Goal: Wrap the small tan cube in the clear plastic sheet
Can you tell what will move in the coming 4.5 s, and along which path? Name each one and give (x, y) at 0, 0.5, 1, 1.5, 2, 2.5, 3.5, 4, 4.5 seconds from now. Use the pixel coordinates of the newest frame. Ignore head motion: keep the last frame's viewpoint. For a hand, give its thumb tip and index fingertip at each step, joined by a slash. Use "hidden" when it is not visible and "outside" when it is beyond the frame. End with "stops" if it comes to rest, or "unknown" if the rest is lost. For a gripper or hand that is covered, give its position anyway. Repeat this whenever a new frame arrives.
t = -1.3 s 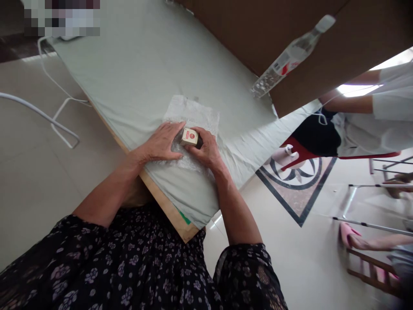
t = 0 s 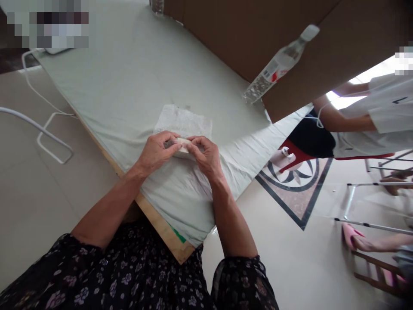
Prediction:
small tan cube: (183, 146) (184, 150) hidden hidden hidden hidden (185, 149) (187, 152) (190, 154)
clear plastic sheet: (183, 130) (186, 134) (187, 136) (182, 136) (185, 136) (188, 133) (196, 143) stops
left hand: (181, 144)/(177, 147) (180, 145)/(177, 146) (176, 146)/(174, 139) (160, 140)/(154, 132) (161, 144)/(157, 144) (166, 141)/(162, 142) (176, 151)/(183, 148) (178, 153)/(186, 140) (183, 153)/(189, 154)
right hand: (187, 141)/(189, 147) (188, 143)/(190, 145) (180, 154)/(175, 152) (174, 153)/(173, 149) (172, 152)/(175, 150) (173, 152)/(174, 149) (215, 158)/(218, 152) (200, 152)/(215, 138) (197, 147)/(207, 135)

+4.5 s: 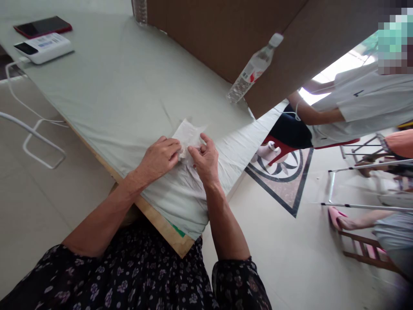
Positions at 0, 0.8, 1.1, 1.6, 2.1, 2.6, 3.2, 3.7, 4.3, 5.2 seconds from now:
clear plastic sheet: (188, 139) (185, 135) (185, 139) (186, 137) (185, 136) (183, 137) (178, 155) (178, 149) (184, 145) (180, 145)
left hand: (176, 152)/(182, 152) (177, 148)/(174, 144) (177, 150)/(175, 146) (179, 151)/(185, 140) (179, 151)/(183, 143) (178, 151)/(178, 138) (174, 152)/(174, 142) (174, 159)/(176, 140) (184, 153)/(181, 144) (179, 159)/(179, 149)
right hand: (189, 145)/(198, 133) (180, 157)/(178, 135) (194, 145)/(198, 138) (176, 132)/(187, 137) (180, 128)/(185, 137) (180, 126)/(181, 133) (175, 160)/(169, 147) (177, 154)/(175, 142) (199, 148)/(197, 143) (185, 150)/(176, 147)

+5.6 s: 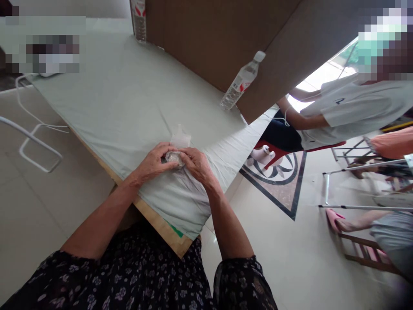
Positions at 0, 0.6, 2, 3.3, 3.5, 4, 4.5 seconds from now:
small tan cube: (173, 158) (176, 158) (174, 160) (171, 156) (179, 146) stops
clear plastic sheet: (177, 148) (178, 153) (174, 157) (171, 156) (179, 146) stops
left hand: (177, 163)/(179, 152) (178, 161)/(178, 151) (173, 156)/(168, 135) (165, 145)/(165, 136) (162, 142)/(161, 132) (161, 147)/(160, 134) (177, 177)/(177, 156)
right hand: (179, 153)/(174, 152) (182, 147)/(182, 150) (181, 146)/(182, 139) (166, 164)/(171, 140) (177, 153)/(182, 135) (181, 155)/(192, 136) (182, 154)/(192, 137)

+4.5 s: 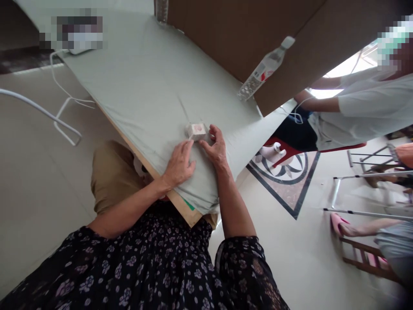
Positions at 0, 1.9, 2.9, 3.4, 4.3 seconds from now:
clear plastic sheet: (197, 132) (197, 132) (196, 130) (197, 125) (198, 118)
left hand: (191, 160)/(194, 141) (184, 157)/(188, 143) (187, 139)/(191, 115) (194, 136)/(193, 125) (194, 132)/(191, 121)
right hand: (197, 140)/(207, 124) (216, 191)/(215, 191) (195, 120)/(195, 125) (201, 102)/(200, 109) (200, 117)/(207, 112)

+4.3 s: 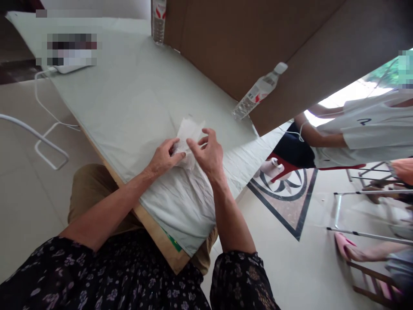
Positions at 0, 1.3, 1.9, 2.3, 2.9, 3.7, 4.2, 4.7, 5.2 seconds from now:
small tan cube: hidden (184, 154) (198, 150) (228, 152) (227, 152) (183, 152) stops
clear plastic sheet: (188, 140) (184, 149) (182, 153) (182, 153) (182, 153) (182, 153) (182, 153) (181, 150) (187, 141)
left hand: (184, 154)/(181, 141) (163, 136)/(167, 145) (173, 168)/(173, 156) (172, 163)/(172, 149) (172, 172)/(174, 144) (172, 168)/(173, 142) (171, 167)/(173, 142) (171, 162)/(171, 146) (178, 147)/(172, 149)
right hand: (190, 140)/(198, 133) (189, 178)/(185, 170) (194, 154)/(199, 141) (219, 155)/(228, 143) (211, 163)/(210, 158) (179, 159)/(178, 143) (182, 159)/(182, 139) (186, 171)/(182, 172) (187, 145)/(187, 149)

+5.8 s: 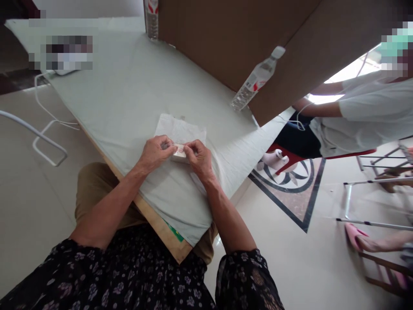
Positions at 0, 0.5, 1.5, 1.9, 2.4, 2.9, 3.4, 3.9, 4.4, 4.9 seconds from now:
clear plastic sheet: (181, 138) (181, 140) (179, 138) (185, 137) (190, 141) (189, 143) (190, 142) (183, 137) (180, 137) (180, 139)
left hand: (174, 147)/(169, 150) (175, 148)/(169, 150) (161, 148)/(157, 147) (169, 145)/(164, 146) (173, 151)/(178, 152) (178, 151)/(182, 148) (180, 153)/(182, 154) (181, 153)/(184, 148) (179, 157)/(183, 139) (181, 153)/(178, 150)
right hand: (184, 147)/(184, 150) (192, 145)/(189, 146) (171, 156)/(171, 153) (172, 156)/(171, 146) (187, 159)/(182, 143) (196, 152)/(207, 145) (196, 153)/(206, 136) (184, 147)/(190, 133) (186, 157)/(178, 139) (191, 153)/(187, 135)

